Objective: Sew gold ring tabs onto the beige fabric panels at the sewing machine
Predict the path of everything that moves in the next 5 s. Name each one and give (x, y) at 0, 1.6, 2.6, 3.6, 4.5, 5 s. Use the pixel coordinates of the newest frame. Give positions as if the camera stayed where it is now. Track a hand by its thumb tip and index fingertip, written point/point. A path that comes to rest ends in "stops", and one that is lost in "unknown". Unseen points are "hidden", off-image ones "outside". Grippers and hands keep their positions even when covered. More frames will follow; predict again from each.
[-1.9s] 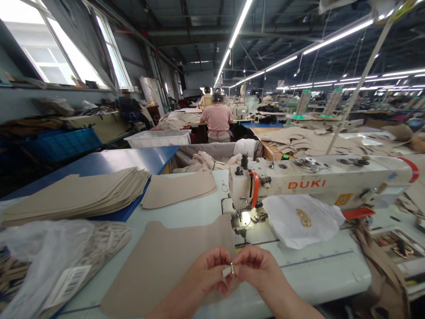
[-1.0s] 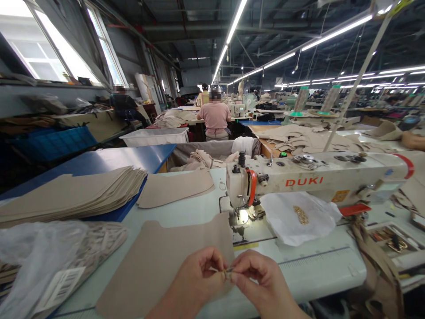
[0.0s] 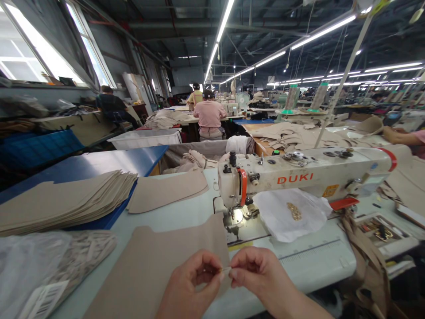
beige fabric panel: (159, 266) (161, 282) (164, 283) stops
gold ring with beige tab: (226, 270) (223, 229) (228, 238) (225, 234) stops
left hand: (220, 275)/(218, 273) (220, 234)/(222, 240) (220, 234)/(223, 240) stops
right hand: (228, 276)/(232, 275) (222, 235)/(224, 238) (230, 262)/(231, 261) (226, 251)/(226, 252) (226, 254)/(226, 255) (227, 251)/(226, 249)

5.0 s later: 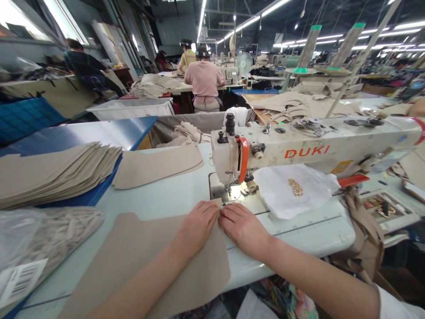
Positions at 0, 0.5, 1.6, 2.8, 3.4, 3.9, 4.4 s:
beige fabric panel: (156, 259) (155, 258) (176, 229) (174, 231) (173, 227) stops
gold ring with beige tab: (220, 209) (219, 209) (229, 192) stops
left hand: (218, 211)/(221, 215) (218, 213)/(222, 214) (229, 195)/(231, 197) (222, 203)/(229, 196) stops
right hand: (221, 226)/(221, 224) (221, 226)/(221, 225) (231, 208)/(230, 206) (231, 211)/(230, 207) (229, 209)/(230, 207) stops

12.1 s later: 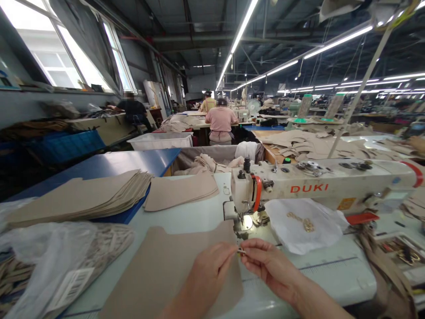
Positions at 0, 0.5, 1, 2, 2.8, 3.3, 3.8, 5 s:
gold ring with beige tab: (240, 251) (237, 251) (240, 256) (234, 270) (235, 268) (235, 270) (236, 265) (240, 253)
left hand: (229, 254)/(239, 252) (231, 253)/(238, 256) (238, 260)/(235, 261) (239, 270)/(228, 270) (234, 276)/(227, 275) (238, 271)/(231, 270) (231, 269)/(233, 270) (224, 240)/(228, 231)
right hand: (244, 250)/(244, 247) (242, 252)/(239, 248) (245, 251)/(239, 261) (235, 268)/(237, 269) (241, 273)/(241, 279) (240, 270)/(243, 272) (240, 267)/(236, 270) (246, 254)/(243, 259)

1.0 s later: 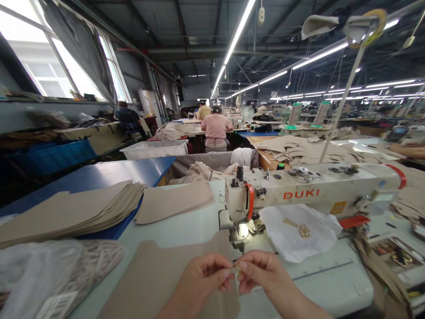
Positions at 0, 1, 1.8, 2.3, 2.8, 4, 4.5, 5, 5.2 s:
beige fabric panel: (166, 277) (166, 277) (166, 277) (166, 277) (166, 277) (168, 282) (171, 291) (173, 294) (173, 295)
gold ring with beige tab: (236, 269) (230, 284) (231, 282) (231, 284) (232, 278) (237, 265) (228, 248) (231, 246) (233, 243)
left hand: (234, 274)/(231, 274) (235, 284)/(224, 285) (230, 291)/(222, 290) (234, 285)/(227, 284) (227, 284)/(229, 285) (221, 252)/(224, 241) (223, 256)/(226, 249) (228, 250)/(231, 257) (228, 250)/(231, 258)
right hand: (241, 263)/(235, 274) (231, 282)/(233, 283) (237, 287)/(238, 294) (236, 284)/(239, 287) (236, 280)/(232, 284) (243, 265)/(240, 272) (234, 253)/(231, 255) (235, 252)/(232, 255) (238, 247)/(235, 252)

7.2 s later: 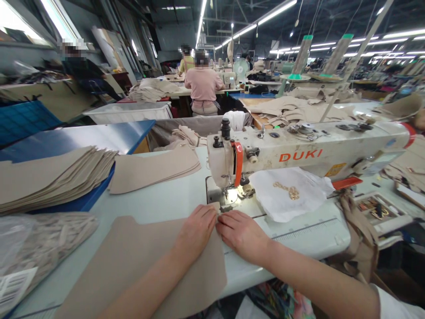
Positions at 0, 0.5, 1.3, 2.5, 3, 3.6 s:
beige fabric panel: (150, 261) (152, 260) (171, 236) stops
gold ring with beige tab: (218, 214) (218, 212) (227, 196) stops
left hand: (216, 215)/(218, 220) (215, 216)/(219, 218) (225, 199)/(229, 202) (220, 207)/(227, 202) (219, 209)/(226, 201) (221, 205)/(226, 201)
right hand: (219, 233)/(217, 229) (220, 230)/(219, 228) (230, 210)/(228, 210) (228, 217)/(227, 215) stops

